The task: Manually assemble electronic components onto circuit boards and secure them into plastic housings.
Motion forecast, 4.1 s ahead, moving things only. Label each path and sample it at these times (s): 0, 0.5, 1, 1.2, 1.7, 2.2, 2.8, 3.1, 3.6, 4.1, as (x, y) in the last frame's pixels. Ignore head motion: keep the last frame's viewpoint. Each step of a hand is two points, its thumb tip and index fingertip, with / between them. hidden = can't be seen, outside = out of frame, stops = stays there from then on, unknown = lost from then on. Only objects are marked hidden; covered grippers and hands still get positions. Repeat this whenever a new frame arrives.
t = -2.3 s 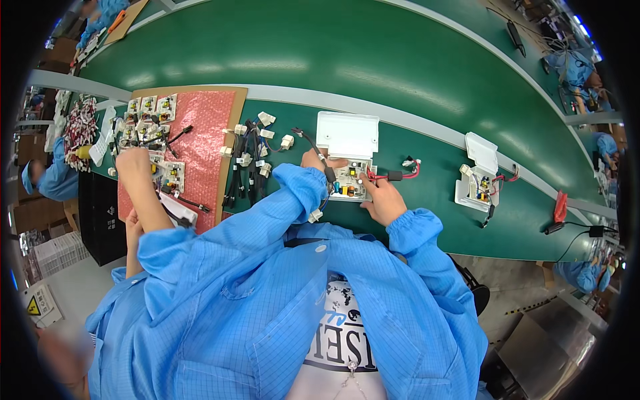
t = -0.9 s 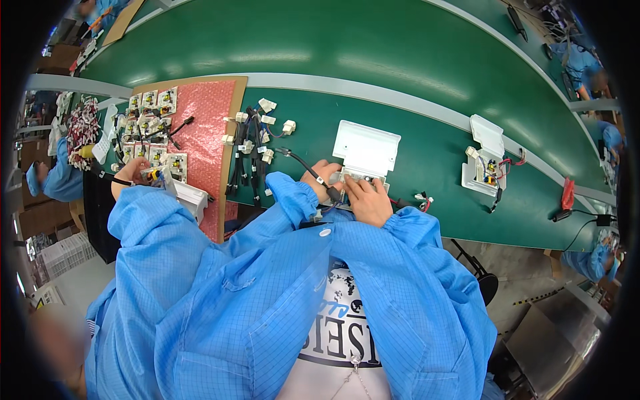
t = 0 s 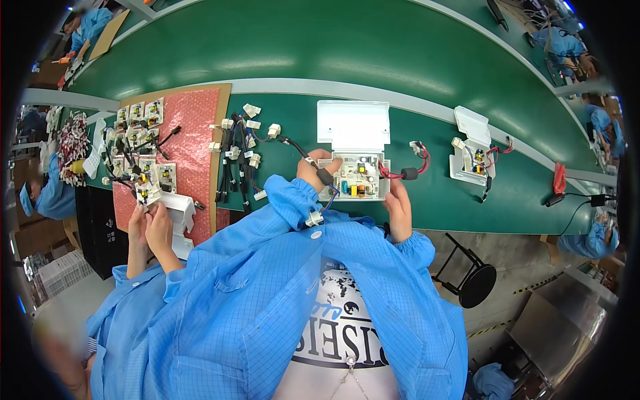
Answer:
white plastic housing with circuit board: (355, 158) (357, 157) (380, 142) (410, 124) (416, 121) (475, 146) (492, 161) stops
white hinged plastic housing: (178, 220) (178, 220) (178, 220) (178, 220) (178, 220) (178, 220) (178, 220) (282, 157) (287, 152) (286, 151)
circuit board with black cable: (148, 190) (148, 190) (148, 190) (148, 190) (148, 190) (148, 190) (148, 190) (148, 190) (148, 190) (250, 114)
left hand: (341, 162)/(333, 162) (349, 162)/(339, 163) (355, 158)/(344, 140) (348, 163)/(347, 153) (346, 159)/(357, 158) (347, 160)/(358, 161) (358, 171)/(372, 169) (240, 137)/(230, 130) (296, 178)/(307, 193) (301, 171)/(309, 179)
right hand: (387, 192)/(387, 178) (386, 182)/(391, 172) (402, 162)/(404, 158) (429, 154)/(446, 147) (385, 141)/(413, 120) (451, 161)/(472, 150) (380, 157)/(385, 142) (346, 161)/(348, 148) (321, 82)/(308, 70) (298, 110)/(302, 104)

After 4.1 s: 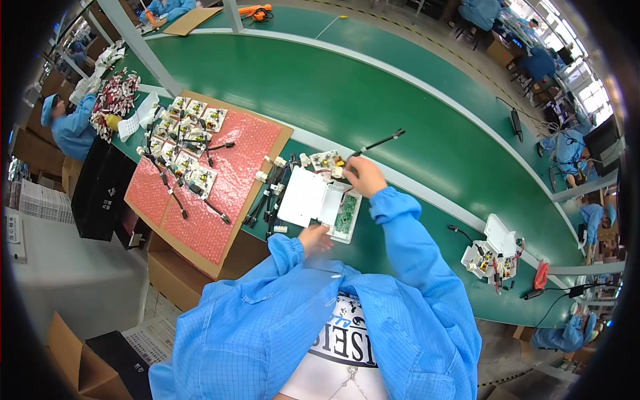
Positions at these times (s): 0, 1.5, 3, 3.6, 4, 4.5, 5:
white hinged plastic housing: (321, 205) (343, 218) stops
circuit board with black cable: (327, 163) (309, 215) (326, 210) (320, 215) (334, 231) stops
left hand: (328, 226)/(330, 236) (294, 186)/(323, 183) (298, 183)/(334, 181) (301, 195)/(325, 194) (323, 208)/(338, 213) (325, 213)/(345, 221) (324, 209)/(344, 216)
right hand: (346, 174)/(350, 171) (383, 199)/(367, 189) (381, 201)/(380, 193) (362, 225)/(364, 228) (361, 228)/(362, 238) (362, 227)/(364, 236) (357, 225)/(359, 232)

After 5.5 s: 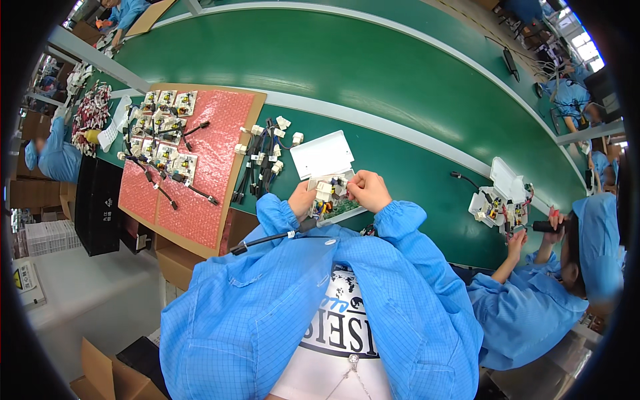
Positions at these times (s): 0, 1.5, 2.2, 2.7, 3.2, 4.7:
white hinged plastic housing: (328, 177) (333, 177) (349, 171) (350, 172) (344, 176) (344, 175)
circuit board with black cable: (328, 196) (337, 185) (351, 195) stops
left hand: (325, 187)/(332, 179) (318, 163)/(326, 161) (338, 177)/(343, 175) (330, 187)/(342, 178) (327, 203)/(329, 197) (342, 190)/(332, 183)
right hand: (350, 184)/(353, 188) (368, 204)/(359, 185) (374, 207)/(369, 197) (374, 212)/(371, 200) (372, 208)/(370, 196) (373, 213)/(363, 193)

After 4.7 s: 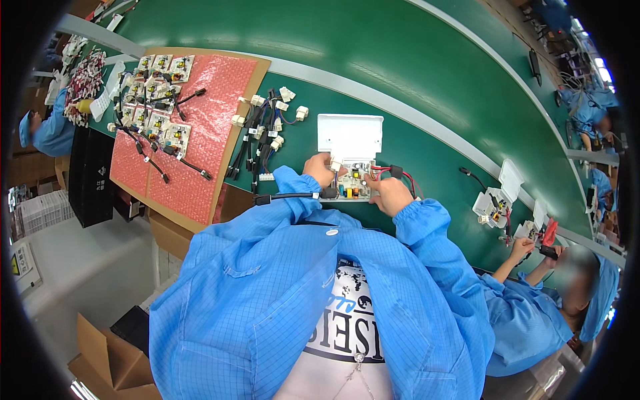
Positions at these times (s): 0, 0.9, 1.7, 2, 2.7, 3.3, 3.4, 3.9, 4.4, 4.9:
white hinged plastic housing: (349, 160) (353, 169) (351, 170) (351, 169) (351, 169) (350, 169) stops
circuit board with black cable: (351, 181) (348, 191) (346, 193) (346, 193) (348, 193) (347, 192) (346, 192) (344, 195) (342, 195) (345, 201)
left hand: (344, 171)/(334, 162) (322, 186)/(327, 163) (336, 178)/(332, 166) (338, 177)/(326, 166) (341, 176)/(329, 168) (338, 178)/(328, 168) (340, 179)/(330, 169) (341, 178)/(332, 164) (330, 178)/(329, 163) (331, 179)/(327, 162)
right hand: (375, 200)/(366, 177) (357, 217)/(360, 189) (357, 215)/(359, 188) (358, 215)/(362, 188) (359, 214)/(363, 188) (362, 217)/(359, 188) (362, 218)/(359, 189) (362, 218)/(363, 192) (344, 204)/(340, 187) (350, 209)/(346, 196)

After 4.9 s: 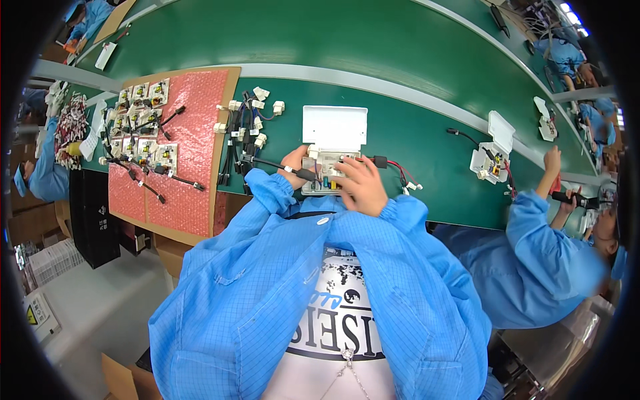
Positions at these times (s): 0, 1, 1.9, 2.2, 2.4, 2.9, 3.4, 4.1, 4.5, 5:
white hinged plastic housing: (335, 151) (357, 136) (477, 137) (488, 139) stops
circuit board with black cable: (333, 173) (359, 165) (473, 146) (487, 149) stops
circuit board with black cable: (158, 93) (158, 93) (158, 93) (158, 93) (158, 93) (158, 93) (158, 93) (160, 93) (204, 44) (315, 120)
left hand: (322, 166)/(315, 150) (347, 146)/(334, 139) (330, 166)/(332, 164) (321, 174)/(320, 169) (311, 177)/(310, 170) (260, 177)/(261, 169) (222, 183)/(225, 181) (158, 101)/(157, 106) (188, 72)/(195, 73) (226, 126)/(258, 127)
right hand: (344, 190)/(338, 177) (387, 165)/(390, 148) (486, 159)/(497, 160) (425, 148)/(429, 129) (360, 178)/(318, 164) outside outside (364, 173)/(359, 169) (336, 117)/(324, 110) (337, 129)/(326, 119)

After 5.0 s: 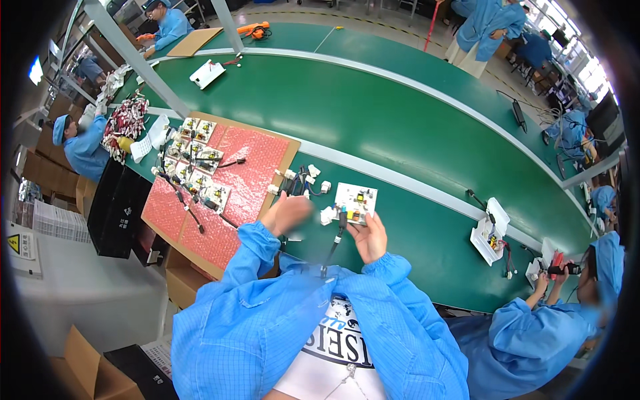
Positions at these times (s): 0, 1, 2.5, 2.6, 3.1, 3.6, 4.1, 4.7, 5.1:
circuit board with black cable: (355, 204) (303, 190) (238, 174) (239, 184) (328, 197) (361, 221) (366, 224) (366, 231) (367, 234)
white hinged plastic housing: (207, 74) (207, 74) (230, 76) (249, 76) (382, 200) (398, 224) (418, 225) stops
left hand: (283, 190)/(307, 198) (297, 184)/(309, 182) (247, 195)/(259, 196) (245, 200)/(256, 202) (302, 191)/(317, 191) (346, 202)/(354, 204) (348, 210)/(354, 214) (348, 220)/(352, 219) (344, 232)/(352, 222)
right hand: (369, 214)/(362, 205) (355, 210)/(350, 206) (261, 95)/(261, 93) (295, 102)/(295, 100) (379, 241)/(376, 231) (398, 217)/(400, 214) (384, 238)/(382, 231) (381, 242)/(376, 240) (380, 236)/(377, 240)

